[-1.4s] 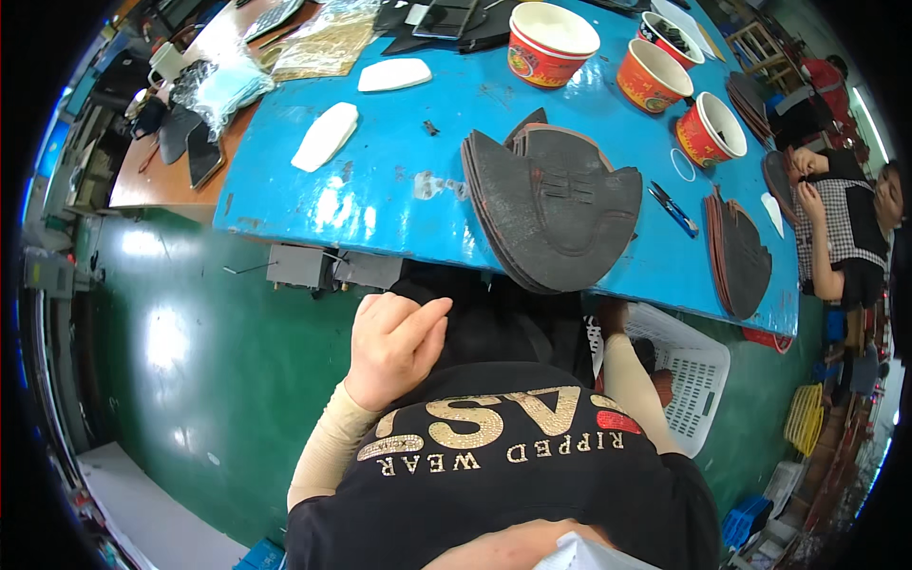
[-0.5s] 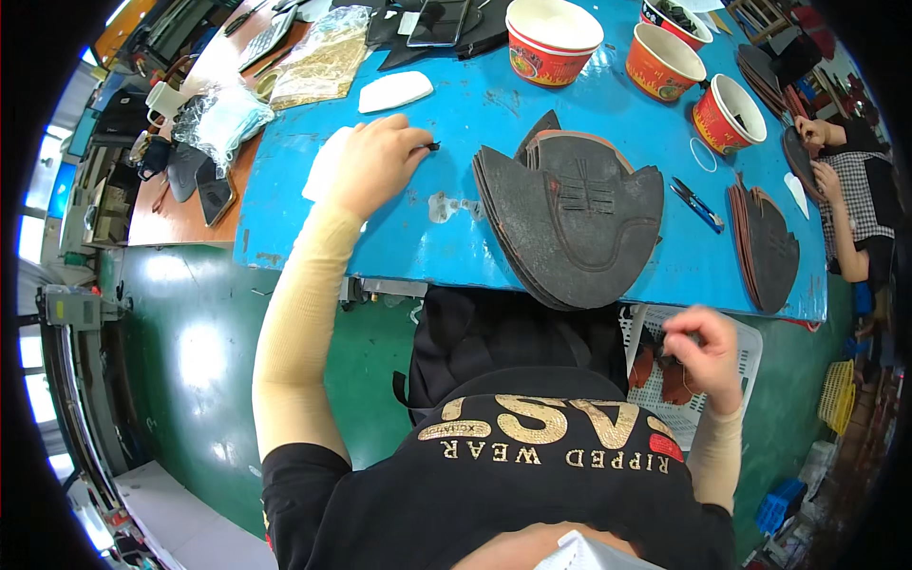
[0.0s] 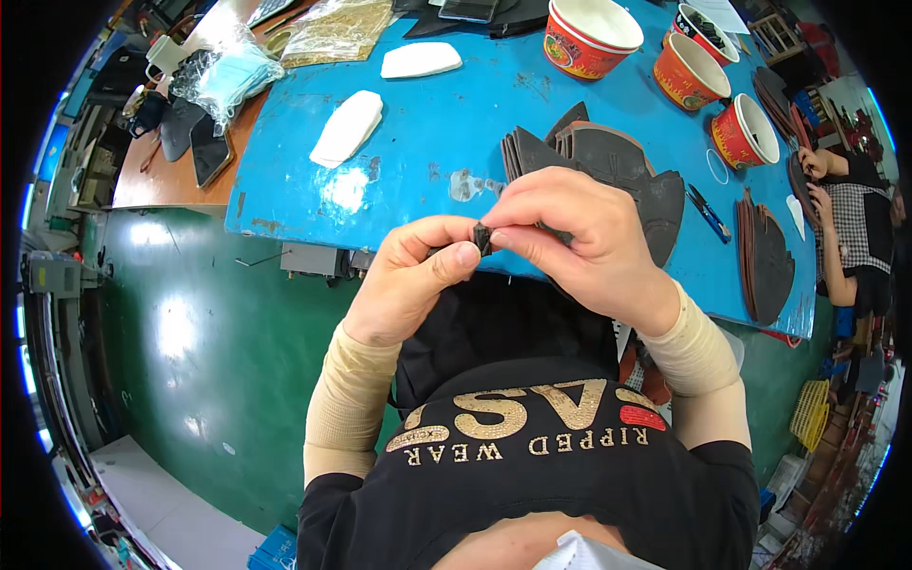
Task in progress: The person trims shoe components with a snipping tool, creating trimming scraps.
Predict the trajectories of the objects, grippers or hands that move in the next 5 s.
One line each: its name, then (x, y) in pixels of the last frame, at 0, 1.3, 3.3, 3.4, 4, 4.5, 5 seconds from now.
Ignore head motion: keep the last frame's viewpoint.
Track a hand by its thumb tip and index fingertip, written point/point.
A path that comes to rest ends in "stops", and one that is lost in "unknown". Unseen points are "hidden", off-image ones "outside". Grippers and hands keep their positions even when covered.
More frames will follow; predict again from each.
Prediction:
dark leather shoe upper with brown backing: (616, 165) (616, 165) (743, 165) (763, 181) (760, 256) (769, 262) (769, 262)
tiny black strip bundle: (483, 238) (475, 153) stops
bundle of black strips: hidden hidden hidden hidden hidden (604, 264) (581, 270)
left hand: (471, 251)/(491, 240) (499, 219)/(493, 184) (562, 266)/(582, 243) (558, 266)/(577, 244) (560, 286)/(589, 274) (608, 286)/(621, 222) (572, 272)/(575, 223)
right hand: (500, 241)/(492, 225) (669, 280)/(671, 265) (784, 225)/(787, 208) (809, 239)/(814, 223) (766, 321)/(773, 305) (679, 311)/(705, 289) (599, 281)/(603, 268)

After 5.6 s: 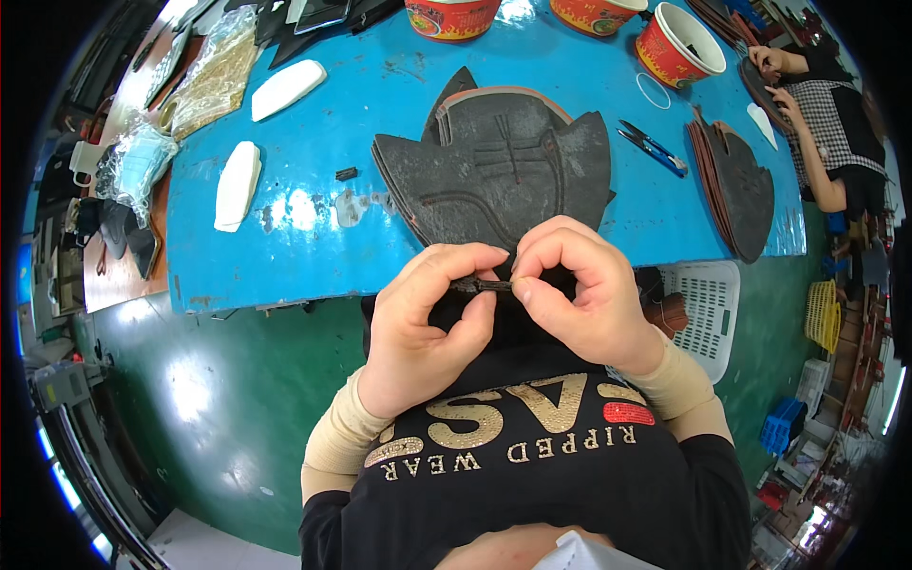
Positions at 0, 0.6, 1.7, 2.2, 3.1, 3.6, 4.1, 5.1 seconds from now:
bundle of black strips: (477, 285) (458, 264) (504, 171) (572, 55) (688, 33) (677, 34) hidden hidden
left hand: (487, 298)/(496, 260) (478, 278)/(476, 236) (487, 177)/(494, 158) (524, 93)/(525, 58) (556, 232)/(577, 214) (557, 217)/(578, 200) (558, 221)/(575, 203) (565, 212)/(558, 202)
right hand: (515, 292)/(523, 283) (525, 258)/(538, 251) (516, 199)/(527, 182) (593, 70)/(605, 50) (694, 36)/(691, 33) (691, 32)/(680, 17) (671, 43)/(660, 29) (595, 208)/(598, 173)

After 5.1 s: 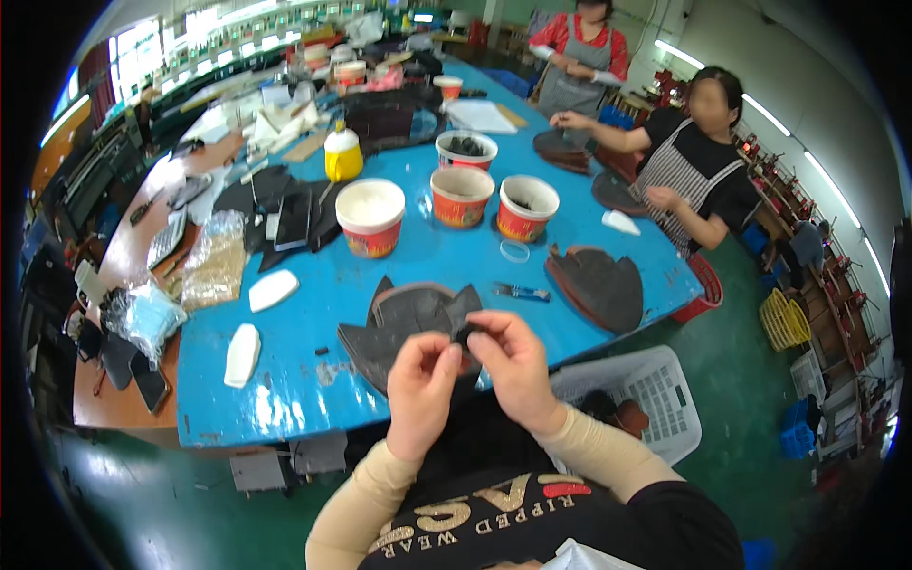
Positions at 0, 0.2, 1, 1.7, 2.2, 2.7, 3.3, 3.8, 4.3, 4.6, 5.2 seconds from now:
bundle of black strips: (465, 338) (470, 361) (506, 310) (568, 320) (462, 345) (421, 418) (400, 404) (447, 407) (449, 402) (451, 391) (453, 386)
left hand: (453, 350)/(448, 345) (462, 373)/(452, 362) (450, 365)/(454, 355) (525, 195)/(523, 190) (474, 354)/(466, 329) (442, 426)/(431, 409) (418, 407)/(407, 395) (445, 416)/(433, 396) (442, 411)/(431, 396) (443, 400)/(432, 382) (443, 395)/(436, 375)
right hand: (470, 341)/(467, 321) (475, 372)/(471, 348) (518, 309)/(506, 300) (580, 320)/(575, 307) (482, 350)/(481, 333) (438, 417)/(451, 396) (421, 404)/(438, 375) (456, 340)/(448, 329) (451, 343)/(449, 322) (449, 343)/(447, 323) (463, 342)/(466, 323)

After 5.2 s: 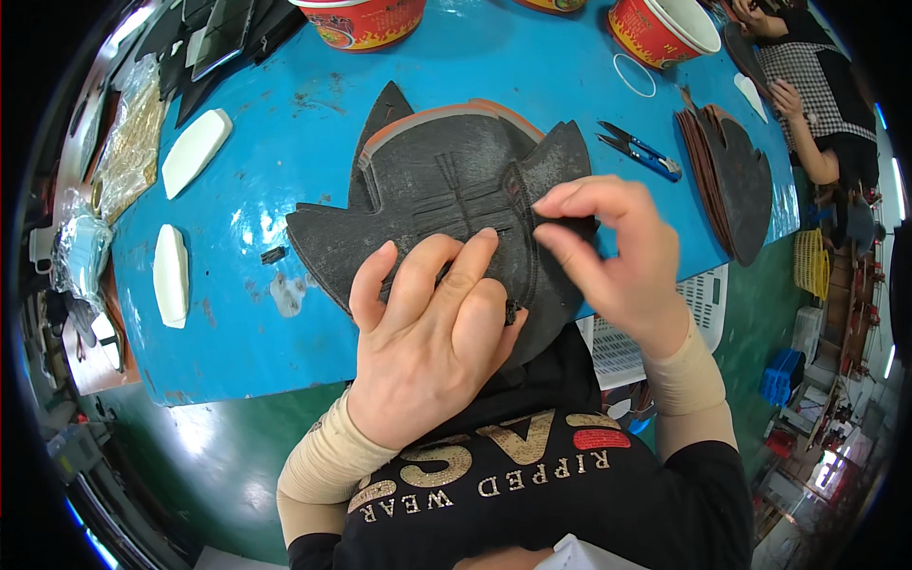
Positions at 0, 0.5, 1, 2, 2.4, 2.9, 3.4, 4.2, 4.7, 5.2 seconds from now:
blue-handled thread snips: (638, 150) (638, 150) (685, 147) (635, 176) (560, 222) (548, 217) (527, 218) (563, 199) (563, 285) (563, 287)
right hand: (539, 229)/(557, 203) (556, 207)/(571, 179) (658, 177)/(665, 130) (562, 197)/(590, 155) (524, 229)/(544, 191) (517, 228)/(532, 188) (517, 232)/(523, 187) (584, 226)/(567, 203) (568, 273)/(543, 294) (565, 272)/(546, 296)

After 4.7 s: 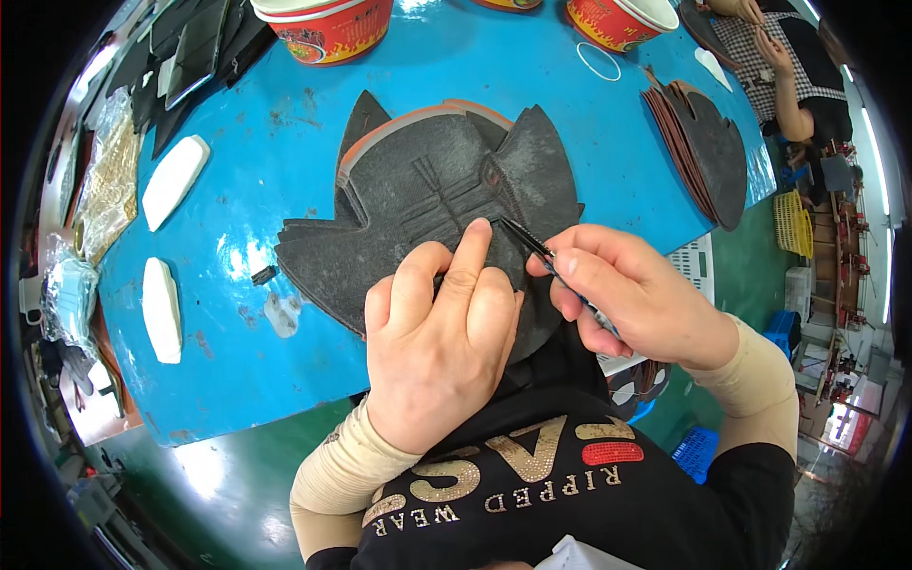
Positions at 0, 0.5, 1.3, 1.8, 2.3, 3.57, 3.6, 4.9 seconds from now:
blue-handled thread snips: (557, 271) (556, 272) (598, 189) (617, 157) (641, 301) (520, 323) (520, 323) (537, 325)
bundle of black strips: hidden hidden hidden hidden hidden (447, 387) (444, 388) (475, 400)
left hand: (493, 302)/(489, 282) (497, 305)/(491, 280) (492, 301)/(486, 280) (482, 307)/(479, 286) (478, 298)/(485, 272) (482, 383)/(440, 364) (481, 388)/(433, 369) (502, 410)/(483, 372)
right hand: (562, 257)/(539, 282) (558, 255)/(541, 284) (549, 213)/(559, 169) (578, 221)/(585, 176) (627, 304)/(627, 285) (479, 372)/(482, 328) (478, 374)/(482, 328) (520, 389)/(514, 350)

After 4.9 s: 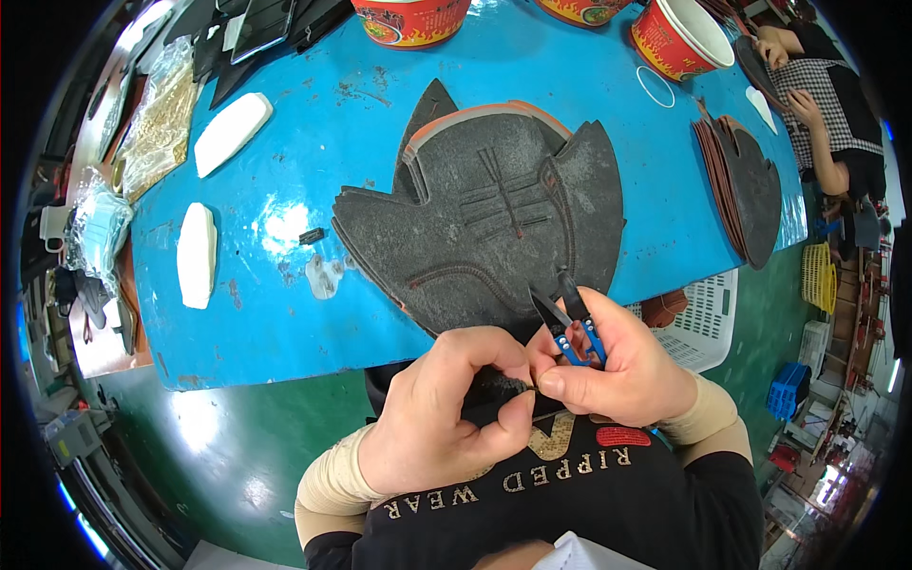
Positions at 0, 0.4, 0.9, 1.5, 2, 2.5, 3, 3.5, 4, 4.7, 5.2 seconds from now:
blue-handled thread snips: (569, 325) (619, 262) (582, 294) (537, 208) (516, 219) (528, 221) (525, 263) (609, 244) (525, 267) (607, 337) (556, 297)
bundle of black strips: (499, 386) (485, 361) (488, 355) hidden hidden hidden hidden hidden hidden (477, 355) hidden
thin black strip: hidden (554, 315) (516, 345) (506, 233) (491, 238) (499, 231) (499, 232) (499, 232) (499, 232) (499, 232) hidden
left hand: (522, 401)/(512, 360) (511, 372)/(500, 327) (514, 355)/(504, 339) (468, 349)/(480, 318) (468, 346)/(477, 318) (479, 322)/(484, 302) (474, 323)/(482, 302) (469, 317)/(476, 296) (472, 309)/(482, 286) (506, 347)/(508, 326) (476, 319)/(491, 279)
right hand: (543, 382)/(543, 346) (566, 327)/(579, 284) (535, 341)/(547, 300) (525, 226)/(546, 198) (513, 233)/(529, 208) (524, 225)/(543, 201) (537, 272)/(528, 227) (577, 242)/(584, 210) (534, 275)/(528, 231) (535, 359)/(559, 317) (495, 314)/(512, 287)

